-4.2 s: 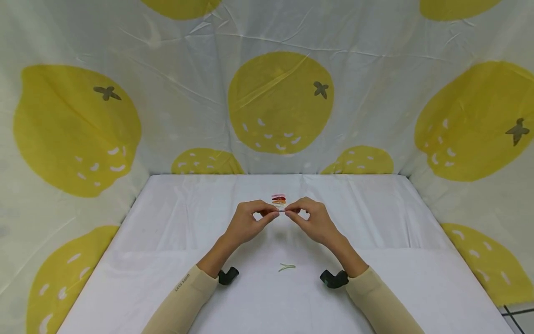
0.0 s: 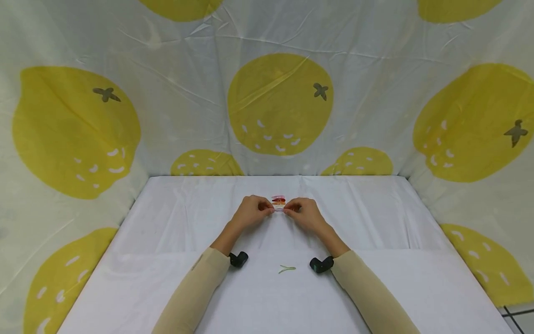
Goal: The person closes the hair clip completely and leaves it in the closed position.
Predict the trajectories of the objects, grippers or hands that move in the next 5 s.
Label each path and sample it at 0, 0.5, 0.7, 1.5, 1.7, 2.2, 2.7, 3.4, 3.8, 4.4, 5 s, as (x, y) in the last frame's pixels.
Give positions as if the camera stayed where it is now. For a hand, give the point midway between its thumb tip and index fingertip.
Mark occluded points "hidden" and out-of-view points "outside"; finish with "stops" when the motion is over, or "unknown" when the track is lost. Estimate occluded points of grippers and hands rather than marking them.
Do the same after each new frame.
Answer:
left hand: (268, 211) (268, 211) (267, 210) (268, 213) (265, 216) (256, 221) (258, 232) (267, 246) (273, 259) (277, 271) (277, 271)
right hand: (279, 211) (280, 211) (280, 210) (282, 212) (283, 214) (289, 217) (291, 223) (289, 238) (284, 254) (286, 270) (285, 270)

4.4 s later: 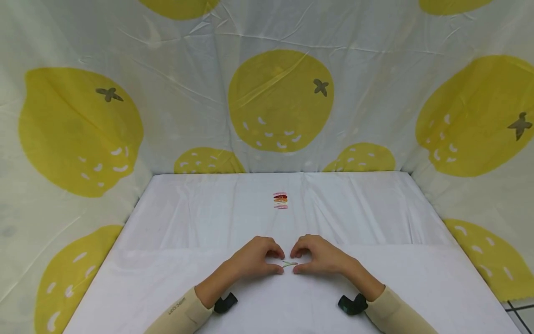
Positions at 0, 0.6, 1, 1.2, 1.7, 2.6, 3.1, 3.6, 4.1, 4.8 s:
green snap hair clip: (290, 264) (288, 262) (288, 258) (288, 256) (285, 241) (284, 211) stops
left hand: (279, 267) (279, 266) (279, 263) (279, 260) (277, 243) (276, 216) stops
right hand: (287, 265) (287, 265) (287, 260) (287, 258) (285, 244) (283, 214) stops

